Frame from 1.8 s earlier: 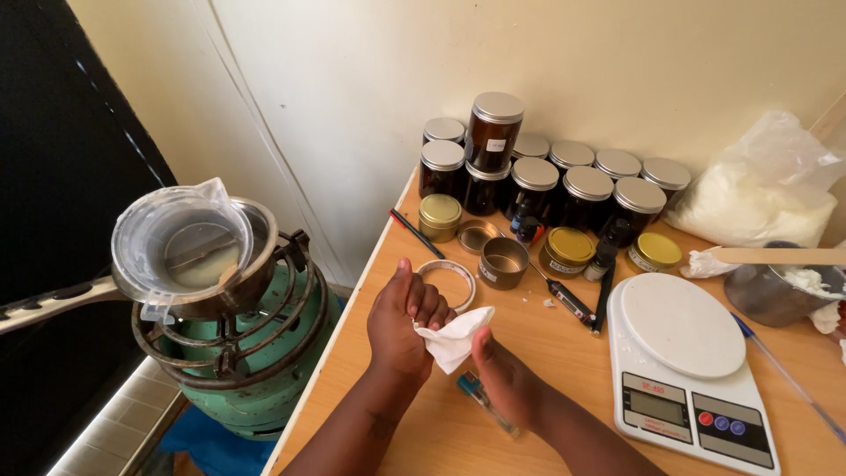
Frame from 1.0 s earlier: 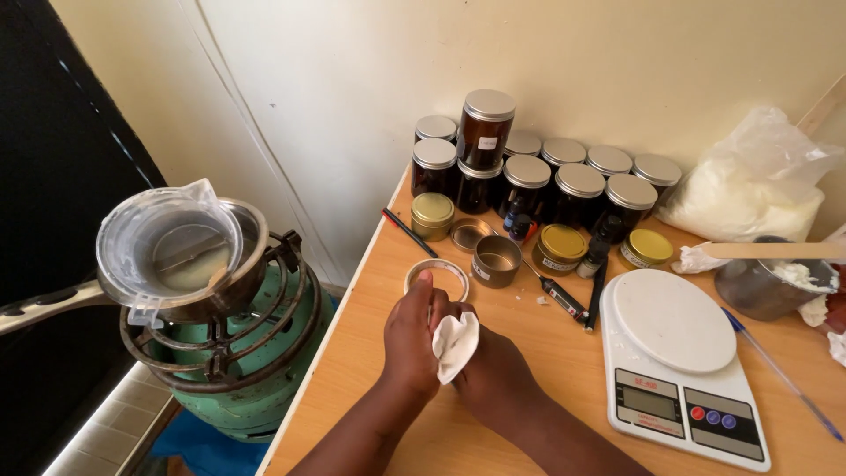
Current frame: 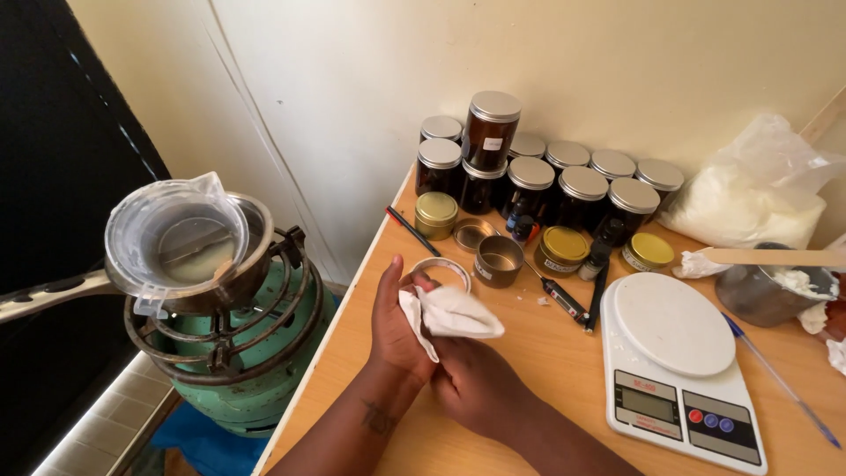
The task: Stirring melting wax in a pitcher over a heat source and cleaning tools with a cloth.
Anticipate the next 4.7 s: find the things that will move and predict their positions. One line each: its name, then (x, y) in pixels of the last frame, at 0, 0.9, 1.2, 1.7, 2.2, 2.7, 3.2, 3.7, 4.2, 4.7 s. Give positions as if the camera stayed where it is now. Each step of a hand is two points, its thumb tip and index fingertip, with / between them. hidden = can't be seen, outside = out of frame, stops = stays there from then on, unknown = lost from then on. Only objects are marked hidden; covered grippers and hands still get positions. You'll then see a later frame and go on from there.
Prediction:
white paper tissue: (447, 316) (433, 334) (487, 323) (440, 345) (426, 319) (406, 336) (402, 317) (409, 287) (436, 309) (459, 297)
left hand: (399, 254)/(421, 295) (398, 247)/(399, 309) (456, 276)/(490, 318) (419, 262)/(408, 312) (402, 255)/(409, 297) (399, 244)/(387, 307) (392, 262)/(400, 295) (367, 249)/(396, 260) (429, 277)/(444, 252) (438, 320)/(453, 271)
right hand: (439, 370)/(412, 332) (432, 359)/(431, 345) (438, 332)/(443, 322) (451, 351)/(463, 367) (443, 367)/(422, 346) (479, 359)/(416, 343) (406, 398)/(403, 303) (465, 327)/(449, 281) (456, 317)/(459, 271) (495, 285)/(505, 281)

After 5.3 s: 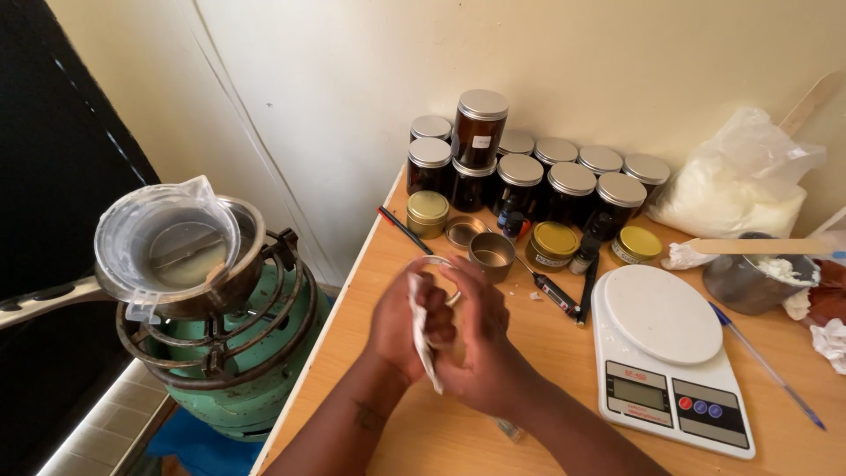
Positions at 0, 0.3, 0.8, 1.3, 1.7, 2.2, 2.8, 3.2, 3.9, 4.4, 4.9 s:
white paper tissue: (422, 333) (397, 305) (376, 263) (414, 279) (403, 284) (387, 279) stops
clear lighter with blue top: (508, 427) (488, 404) (474, 387) (523, 314) (524, 318) stops
wooden stirring stick: (214, 272) (214, 272) (214, 272) (214, 272) (214, 272) (214, 272) (212, 264) (213, 259) (193, 236) (201, 260) (205, 228)
left hand: (426, 260)/(415, 301) (390, 265)/(393, 295) (382, 278)/(360, 256) (421, 263)/(403, 253) (409, 261)/(387, 230) (151, 358)/(106, 348) (150, 326)/(127, 319) (135, 323)/(112, 294) (131, 326)/(121, 300) stops
right hand: (441, 349)/(445, 272) (438, 361)/(401, 325) (485, 395)/(490, 383) (523, 321)/(544, 300) (504, 303)/(519, 296) (279, 282)/(280, 240) (201, 273)/(201, 255) (219, 251)/(217, 242) (208, 242)/(193, 230) (210, 242)/(202, 240) (217, 239)/(204, 224)

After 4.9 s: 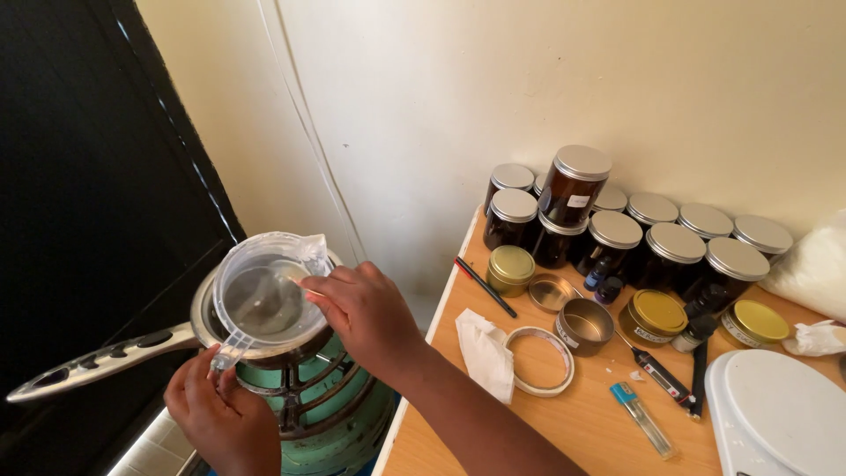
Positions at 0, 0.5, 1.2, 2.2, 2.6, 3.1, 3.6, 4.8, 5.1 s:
clear plastic pitcher: (271, 290) (272, 290) (272, 291) (271, 291) (271, 291) (266, 294) (244, 284) (266, 284) (276, 285)
wooden stirring stick: (297, 282) (291, 317) (297, 307) (301, 275) (285, 300) (301, 284) hidden (315, 248) (324, 264)
left hand: (222, 378)/(216, 348) (223, 378)/(216, 346) (221, 378)/(214, 347) (221, 376)/(214, 347) (221, 380)/(213, 347) (216, 376)/(198, 348) (211, 359)/(183, 345) (226, 347)/(203, 323) (227, 355)/(213, 334)
right hand: (313, 298)/(300, 281) (306, 308)/(291, 303) (311, 300)/(302, 294) (317, 292)/(305, 273) (308, 300)/(292, 287) (317, 286)/(309, 263) (312, 303)/(318, 255) (319, 307)/(325, 263) (323, 243)/(351, 214)

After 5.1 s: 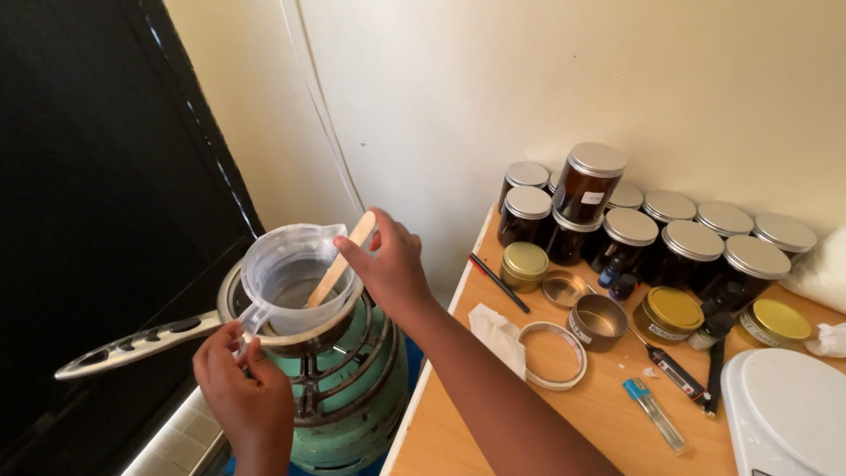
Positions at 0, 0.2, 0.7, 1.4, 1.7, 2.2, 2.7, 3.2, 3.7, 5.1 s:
wooden stirring stick: (341, 259) (326, 276) (342, 246) (339, 209) (347, 213) (342, 200) (327, 193) (338, 195) (346, 192) (348, 213)
left hand: (249, 344)/(237, 324) (252, 350)/(243, 333) (259, 351)/(241, 334) (256, 346)/(243, 313) stops
right hand: (341, 239)/(368, 212) (328, 253)/(334, 251) (363, 211)/(353, 221) (355, 170)/(344, 185) (360, 170)/(352, 188) (355, 157)/(346, 175) (338, 150)/(327, 166) (344, 152)/(338, 169) (356, 147)/(349, 164) (352, 168)/(352, 189)

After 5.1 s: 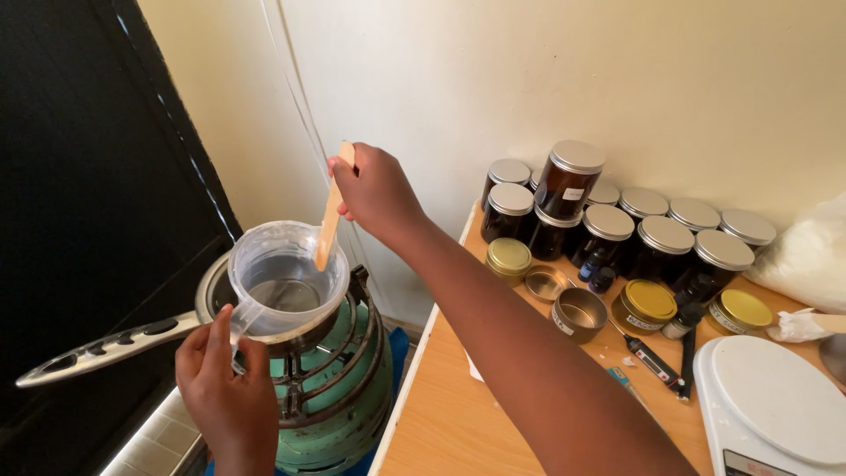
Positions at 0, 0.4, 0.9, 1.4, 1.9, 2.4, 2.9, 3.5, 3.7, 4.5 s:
wooden stirring stick: (333, 208) (307, 203) (295, 199) (331, 229) (307, 208) (294, 199) (270, 212) (339, 251) (332, 214) (264, 198)
left hand: (242, 341)/(225, 308) (242, 343)/(226, 308) (245, 344)/(230, 308) (246, 343)/(227, 310) (245, 343)/(229, 310) (247, 344)/(230, 313) (250, 345)/(231, 314) (252, 345)/(228, 314) (250, 346)/(231, 314) (255, 345)/(241, 316)
right hand: (337, 161)/(337, 183) (312, 161)/(307, 176) (297, 162)/(290, 174) (341, 177)/(350, 198) (313, 168)/(306, 181) (277, 170)/(283, 184) (258, 182)/(260, 186) (368, 188)/(358, 199) (350, 174)/(341, 188) (237, 162)/(260, 182)

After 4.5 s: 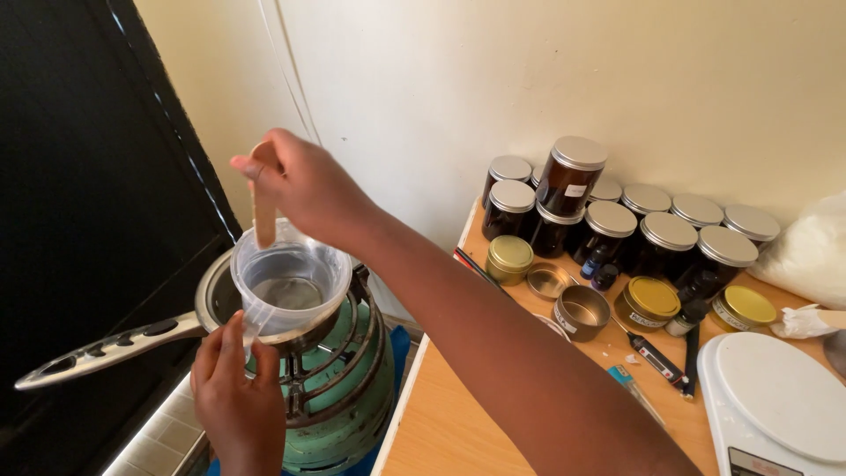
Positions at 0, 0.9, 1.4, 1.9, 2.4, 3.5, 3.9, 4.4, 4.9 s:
clear plastic pitcher: (291, 276) (288, 277) (280, 278) (281, 279) (276, 279) stops
wooden stirring stick: (263, 197) (298, 238) (280, 282) (302, 302) (302, 285) (296, 288) (294, 278) (285, 297) (296, 288)
left hand: (256, 346)/(242, 316) (248, 351)/(233, 319) (248, 359)/(233, 333) (250, 358)/(236, 332) (234, 368)/(230, 337) (227, 378)/(227, 335) (228, 377)/(227, 338) stops
right hand: (235, 160)/(259, 180) (284, 211)/(292, 225) (298, 262)/(286, 269) (314, 282)/(305, 290) (322, 272)/(312, 275) (309, 289)/(305, 284) (312, 288)/(300, 278) (302, 296)/(292, 287) (313, 286)/(308, 284)

